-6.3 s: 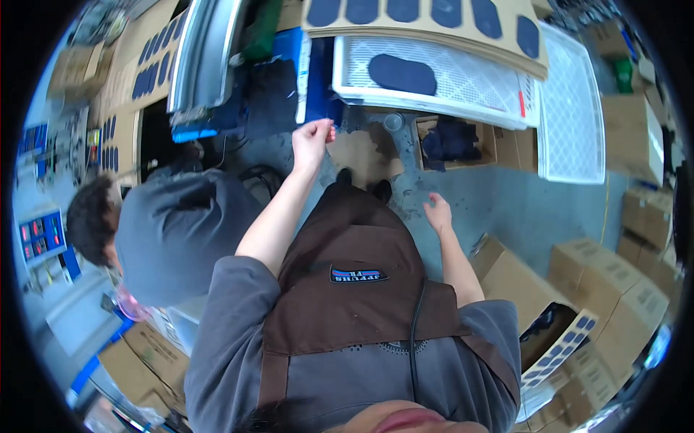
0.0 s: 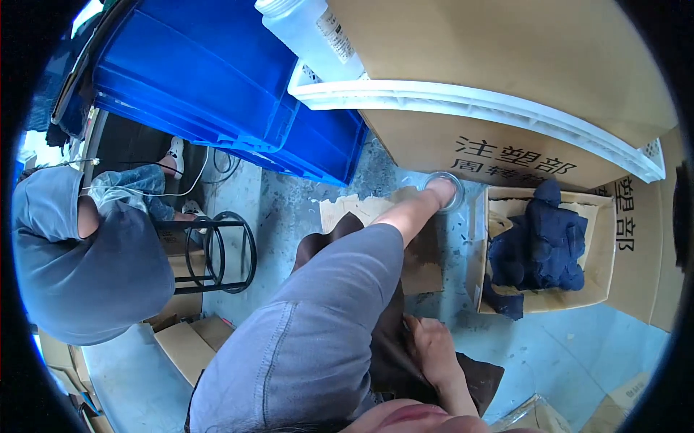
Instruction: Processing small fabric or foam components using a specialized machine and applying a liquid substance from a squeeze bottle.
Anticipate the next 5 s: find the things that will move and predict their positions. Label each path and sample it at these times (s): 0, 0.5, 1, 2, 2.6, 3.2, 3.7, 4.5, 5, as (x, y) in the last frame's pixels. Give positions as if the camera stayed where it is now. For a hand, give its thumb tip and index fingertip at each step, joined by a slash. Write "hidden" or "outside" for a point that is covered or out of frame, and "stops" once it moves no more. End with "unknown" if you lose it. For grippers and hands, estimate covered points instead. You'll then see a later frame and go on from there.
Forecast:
right hand: (412, 337)/(408, 317) (413, 336)/(409, 318) (414, 337)/(409, 320) (408, 331)/(408, 314) (408, 331)/(409, 315) (406, 330)/(408, 316) (399, 314)/(402, 308) (507, 415)/(503, 406) (524, 270)/(507, 262)

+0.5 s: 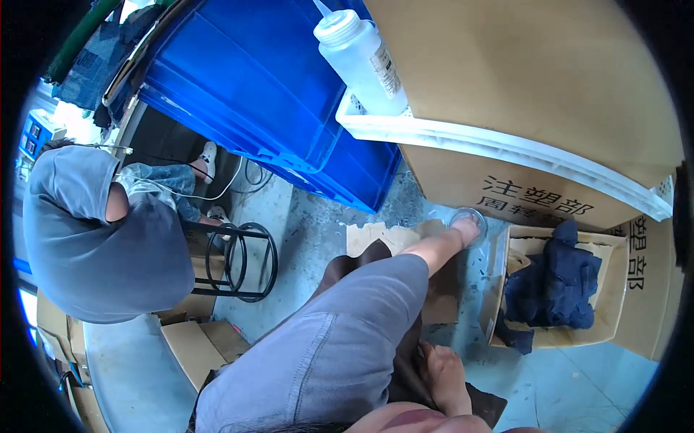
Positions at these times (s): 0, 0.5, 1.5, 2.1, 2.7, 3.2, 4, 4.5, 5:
left hand: (464, 231)/(466, 228) (467, 234)/(467, 233) (461, 237)/(461, 238) (464, 235)/(463, 235) (468, 246)/(465, 245) (467, 249)/(473, 240) (371, 222)/(371, 221) (212, 292)/(215, 284) (192, 392)/(176, 360)
right hand: (424, 363)/(423, 345) (424, 365)/(422, 348) (420, 357)/(422, 341) (420, 358)/(423, 342) (418, 357)/(422, 343) (413, 341)/(416, 336) outside (537, 301)/(523, 294) (220, 365)/(225, 347)

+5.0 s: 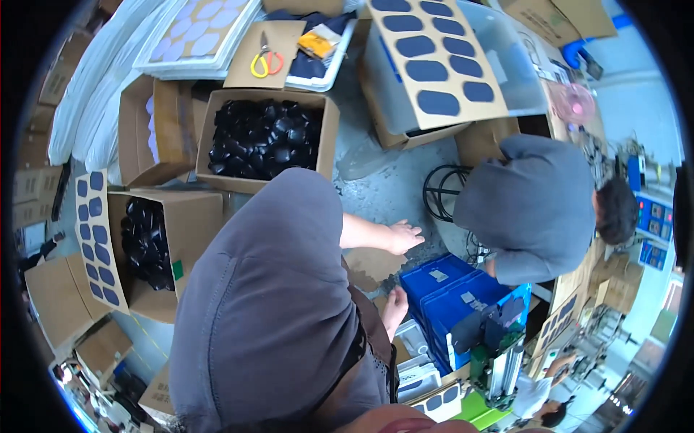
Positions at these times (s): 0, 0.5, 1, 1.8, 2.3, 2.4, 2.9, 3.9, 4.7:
dark navy oval fabric piece: hidden hidden hidden hidden hidden hidden (315, 24) (293, 28) (293, 28)
long dark navy fabric scrap: hidden hidden (288, 24) (288, 24) (273, 29) (282, 26) (279, 23) hidden hidden
left hand: (401, 251)/(418, 241) (395, 211)/(404, 203) (389, 205)/(389, 197) (386, 219)/(388, 214) (382, 219)/(384, 212) (381, 219)/(383, 212) (377, 225)/(379, 219) (373, 232)/(373, 229) (369, 235)/(369, 230)
right hand: (395, 300)/(398, 295) (409, 235)/(413, 224) (362, 96)/(359, 87) (329, 22)/(326, 21) (284, 25)/(277, 23) (302, 22)/(297, 20) (325, 20)/(326, 19) (318, 17)/(327, 11) (323, 46)/(322, 25)

